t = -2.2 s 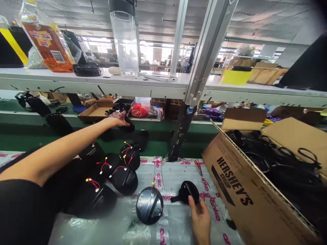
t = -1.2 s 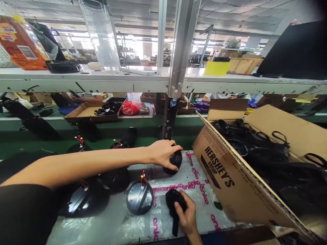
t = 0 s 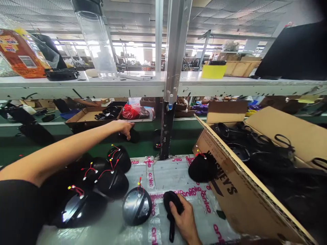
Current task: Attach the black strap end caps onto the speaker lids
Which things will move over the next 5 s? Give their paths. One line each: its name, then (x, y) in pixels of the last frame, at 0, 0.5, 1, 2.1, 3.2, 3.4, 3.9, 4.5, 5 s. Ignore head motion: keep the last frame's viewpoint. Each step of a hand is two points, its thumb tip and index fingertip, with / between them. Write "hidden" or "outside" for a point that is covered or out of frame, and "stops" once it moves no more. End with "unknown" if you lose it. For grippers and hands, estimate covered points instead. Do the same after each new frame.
black cylindrical speaker with wires: (130, 135) (180, 172) (183, 170) stops
black cylindrical speaker with wires: (137, 206) (137, 206) hidden (146, 205) (143, 207) (144, 207) (147, 205) (146, 205) (145, 207)
black end cap with strap: (173, 203) (174, 208) (180, 202) (166, 196) (166, 196) (166, 196) (166, 196) (166, 196) (166, 193)
left hand: (130, 140)/(134, 131) (178, 178)/(192, 173) (154, 218)/(155, 201) (141, 198)/(150, 187) (141, 195)/(138, 194) (141, 192)/(140, 193) (143, 234)/(140, 187) (140, 211)/(139, 188) (155, 206)/(152, 205)
right hand: (170, 200)/(170, 202) (176, 219)/(172, 214) (182, 201)/(180, 188) (146, 185)/(152, 191) (151, 189)/(152, 193) (150, 192)/(151, 196) (155, 228)/(160, 186) (149, 216)/(159, 192) (161, 198)/(162, 181)

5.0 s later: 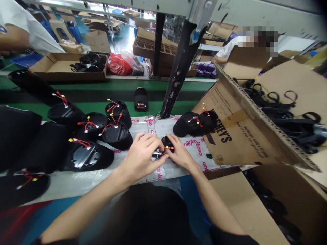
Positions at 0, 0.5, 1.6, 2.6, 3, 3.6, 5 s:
black end cap with strap: (168, 144) (183, 149) (174, 150) (162, 150) (153, 149) (152, 151) (153, 153)
left hand: (165, 152)/(163, 151) (167, 149)/(167, 150) (164, 147)/(164, 148) (154, 149)/(158, 148) (135, 142)/(142, 135) (152, 147)/(153, 146) (144, 148)/(149, 137)
right hand: (165, 148)/(164, 135) (194, 148)/(180, 135) (179, 159)/(173, 134) (158, 165)/(163, 135) (145, 164)/(153, 135) (147, 163)/(164, 141) (159, 162)/(164, 141)

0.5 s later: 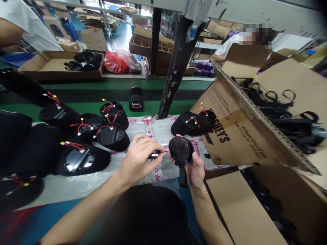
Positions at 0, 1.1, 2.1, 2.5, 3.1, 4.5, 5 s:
black cylindrical speaker with wires: (152, 154) (145, 153) (140, 153) (138, 152) (141, 152) (151, 154) (146, 157)
black end cap with strap: (180, 150) (170, 152) (157, 151) (146, 151) (146, 153) (150, 154) (147, 158)
left hand: (164, 152)/(164, 152) (161, 150)/(160, 150) (150, 151)/(154, 150) (131, 144)/(138, 137) (149, 149)/(150, 148) (140, 150)/(146, 139) (137, 157)/(142, 147)
right hand: (191, 149)/(177, 136) (176, 162)/(170, 135) (154, 168)/(160, 136) (141, 167)/(149, 137) (143, 166)/(160, 143) (156, 165)/(161, 143) (162, 159)/(160, 149)

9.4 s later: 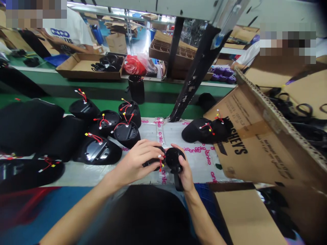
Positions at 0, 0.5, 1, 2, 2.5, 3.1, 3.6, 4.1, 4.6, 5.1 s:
black cylindrical speaker with wires: (152, 158) (150, 157) (148, 155) (143, 157) (141, 158) (141, 157) (142, 157) (141, 158) (143, 158) (144, 158)
black end cap with strap: (175, 159) (172, 162) (170, 152) (166, 153) stops
left hand: (159, 162)/(163, 159) (156, 151)/(151, 154) (157, 151)/(159, 151) (154, 153)/(155, 149) (151, 154)/(153, 154) (154, 155)/(151, 154) (154, 151)/(151, 150) (152, 159)/(150, 156) (152, 158)/(155, 158) (152, 159)/(156, 157)
right hand: (179, 154)/(172, 146) (177, 156)/(169, 150) (180, 148)/(172, 138) (167, 153)/(164, 138) (172, 151)/(165, 139) (169, 153)/(162, 140) (169, 159)/(163, 141) (170, 157)/(163, 141) (168, 160)/(164, 140) (160, 164)/(162, 140)

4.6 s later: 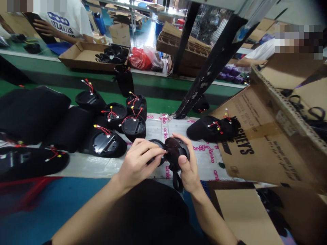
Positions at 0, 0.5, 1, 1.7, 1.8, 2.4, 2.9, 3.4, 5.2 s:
black cylindrical speaker with wires: (155, 152) (155, 152) (150, 154) (156, 157) (154, 153) (156, 152) (156, 155) (155, 154) (144, 79)
black end cap with strap: (176, 152) (175, 151) (163, 153) (158, 156) (154, 152) (156, 151) (156, 154) (155, 153) (144, 67)
left hand: (162, 153)/(165, 153) (161, 154)/(166, 152) (155, 155)/(160, 149) (150, 153)/(159, 139) (149, 153)/(157, 139) (146, 147)/(149, 138) (144, 146)/(154, 139) (145, 147)/(154, 140) (132, 132)/(139, 113)
right hand: (179, 155)/(175, 136) (171, 160)/(172, 135) (154, 168)/(167, 133) (169, 160)/(170, 144) (171, 159)/(168, 144) (166, 151)/(168, 142) (166, 158)/(166, 143) (156, 171)/(159, 139) (142, 100)/(145, 87)

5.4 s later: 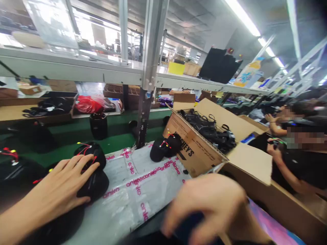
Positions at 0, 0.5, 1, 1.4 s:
black cylindrical speaker with wires: (93, 184) (115, 204) (114, 200) (112, 202)
black end cap with strap: hidden (214, 133) (164, 192) (149, 181)
left hand: (90, 185)/(100, 167) (106, 222)/(132, 195) (129, 204)/(106, 182) (122, 212)/(112, 183)
right hand: outside/(168, 234) (210, 137)/(208, 137) (173, 197)/(168, 187) (149, 190)/(149, 186)

